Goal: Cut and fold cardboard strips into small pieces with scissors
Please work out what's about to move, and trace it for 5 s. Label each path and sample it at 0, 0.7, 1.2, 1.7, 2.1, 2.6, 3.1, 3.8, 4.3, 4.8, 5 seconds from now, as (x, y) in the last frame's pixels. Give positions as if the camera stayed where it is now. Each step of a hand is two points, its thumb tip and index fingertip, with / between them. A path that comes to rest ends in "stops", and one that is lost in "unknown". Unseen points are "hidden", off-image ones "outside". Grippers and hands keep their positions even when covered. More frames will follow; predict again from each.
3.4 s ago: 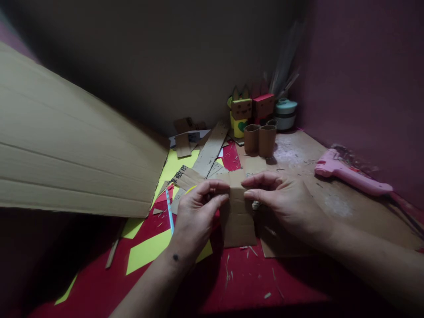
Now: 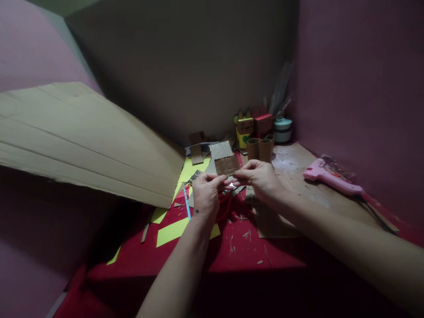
small brown cardboard strip: (225, 161) (228, 170) (232, 176) (236, 177) (235, 168) (237, 185) (235, 188) (236, 193) (230, 198) stops
left hand: (228, 175)/(217, 179) (232, 179)/(226, 179) (232, 180)/(231, 180) (231, 181)/(230, 180) (221, 167)/(227, 176) (228, 168)/(228, 161) (229, 173)/(228, 169) (231, 175)/(230, 173) (230, 175)/(229, 183) (228, 175)/(226, 186) (228, 175)/(226, 186)
right hand: (233, 171)/(245, 172) (237, 171)/(239, 181) (240, 178)/(240, 184) (243, 173)/(246, 182) (243, 170)/(238, 168) (240, 170)/(239, 161) (238, 174)/(239, 164) (237, 175)/(238, 175) (237, 178)/(239, 185) (237, 179)/(240, 186) (235, 187)/(235, 183)

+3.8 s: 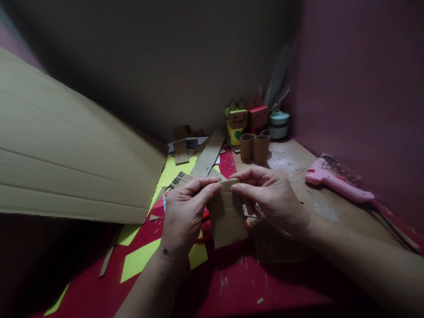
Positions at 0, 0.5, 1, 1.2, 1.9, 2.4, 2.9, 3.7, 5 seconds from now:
small brown cardboard strip: (229, 210) (221, 217) (222, 220) (220, 220) (222, 236) (221, 228) (223, 230) (229, 226) (233, 220)
left hand: (222, 184)/(221, 181) (221, 185)/(220, 195) (217, 184)/(215, 198) (218, 184)/(215, 198) (230, 191)/(228, 197) (226, 189)/(222, 194) (223, 186)/(218, 204) (219, 182)/(223, 196) (236, 200)/(236, 202)
right hand: (231, 186)/(231, 184) (230, 188)/(232, 197) (231, 189)/(233, 199) (227, 201)/(227, 194) (228, 195)/(237, 206) (226, 192)/(235, 204) (224, 194)/(229, 202) (230, 188)/(242, 202) (234, 187)/(229, 190)

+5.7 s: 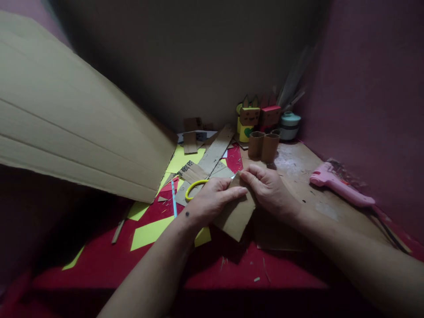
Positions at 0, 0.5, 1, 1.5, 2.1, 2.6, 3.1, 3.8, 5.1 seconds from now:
small brown cardboard strip: (237, 210) (224, 199) (235, 162) (236, 174) (237, 172) (236, 165) (246, 192) (244, 191) (244, 196)
left hand: (249, 190)/(248, 195) (234, 180)/(234, 181) (232, 169)/(236, 169) (237, 179)/(239, 176) (235, 176)/(236, 170) (232, 175)/(232, 166) (232, 182)/(234, 186) (233, 191)/(243, 198) (223, 186)/(222, 201)
right hand: (241, 172)/(244, 185) (247, 186)/(230, 178) (243, 173)/(234, 173) (242, 176)/(235, 176) (242, 174)/(232, 171) (250, 174)/(247, 168) (260, 183)/(259, 180) (263, 186)/(259, 165) (261, 189)/(258, 173)

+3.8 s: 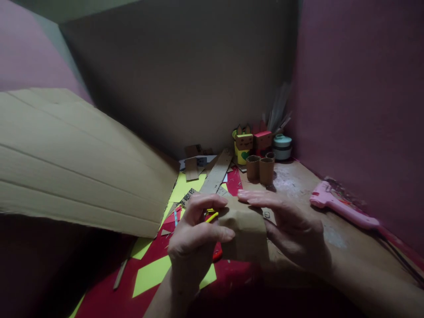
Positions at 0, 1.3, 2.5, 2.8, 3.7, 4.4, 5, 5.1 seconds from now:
small brown cardboard strip: (242, 230) (244, 234) (238, 218) (232, 238) (237, 213) (246, 224) (265, 230) (263, 228)
left hand: (231, 232)/(241, 240) (223, 223)/(223, 241) (239, 221)/(243, 218) (246, 232)/(244, 231) (240, 220)/(240, 215) (247, 225)/(252, 210) (246, 231)/(267, 214) (244, 229)/(263, 211)
right hand: (261, 220)/(252, 204) (260, 222)/(254, 211) (256, 222)/(252, 217) (261, 235)/(262, 231) (256, 209)/(254, 214) (255, 207)/(256, 212) (259, 205)/(258, 208) (256, 204)/(258, 206)

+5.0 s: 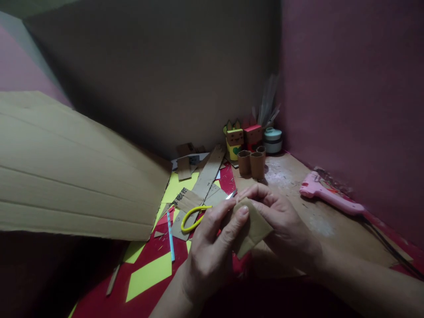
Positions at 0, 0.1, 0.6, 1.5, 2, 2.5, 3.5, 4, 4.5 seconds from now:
small brown cardboard strip: (251, 226) (249, 224) (239, 218) (237, 207) (239, 209) (233, 208) (233, 215) (228, 215) (228, 210)
left hand: (234, 228)/(251, 210) (232, 226)/(248, 207) (237, 234)/(249, 200) (234, 213)/(232, 213) (228, 214)/(232, 217) (224, 211)/(226, 210) (226, 210)/(225, 220) (228, 211)/(220, 221) (239, 217)/(231, 203)
right hand: (244, 201)/(244, 204) (242, 200)/(244, 202) (237, 204)/(240, 200) (235, 205)/(229, 205) (234, 216)/(230, 216) (228, 218)/(228, 225) (230, 216)/(230, 221) (231, 208)/(231, 223) (231, 206)/(232, 223)

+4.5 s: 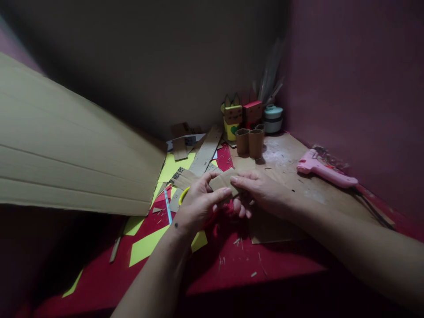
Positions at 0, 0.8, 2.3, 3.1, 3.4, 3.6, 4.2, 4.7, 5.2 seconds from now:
small brown cardboard strip: (224, 184) (233, 191) (227, 181) (226, 178) (230, 186) (232, 192) (231, 195) (227, 189) (229, 186)
left hand: (235, 189)/(227, 178) (234, 193)/(230, 191) (232, 185)/(223, 202) (223, 178)/(226, 178) (227, 184)/(229, 187) (226, 188)/(227, 193) (230, 187)/(230, 196) (223, 182)/(219, 189) (235, 196)/(227, 206)
right hand: (227, 179)/(228, 196) (230, 179)/(236, 187) (230, 179)/(229, 182) (229, 187)/(224, 181) (227, 196)/(223, 197) (227, 201)/(225, 203) (230, 204)/(224, 212) (228, 189)/(232, 198) (231, 178)/(240, 189)

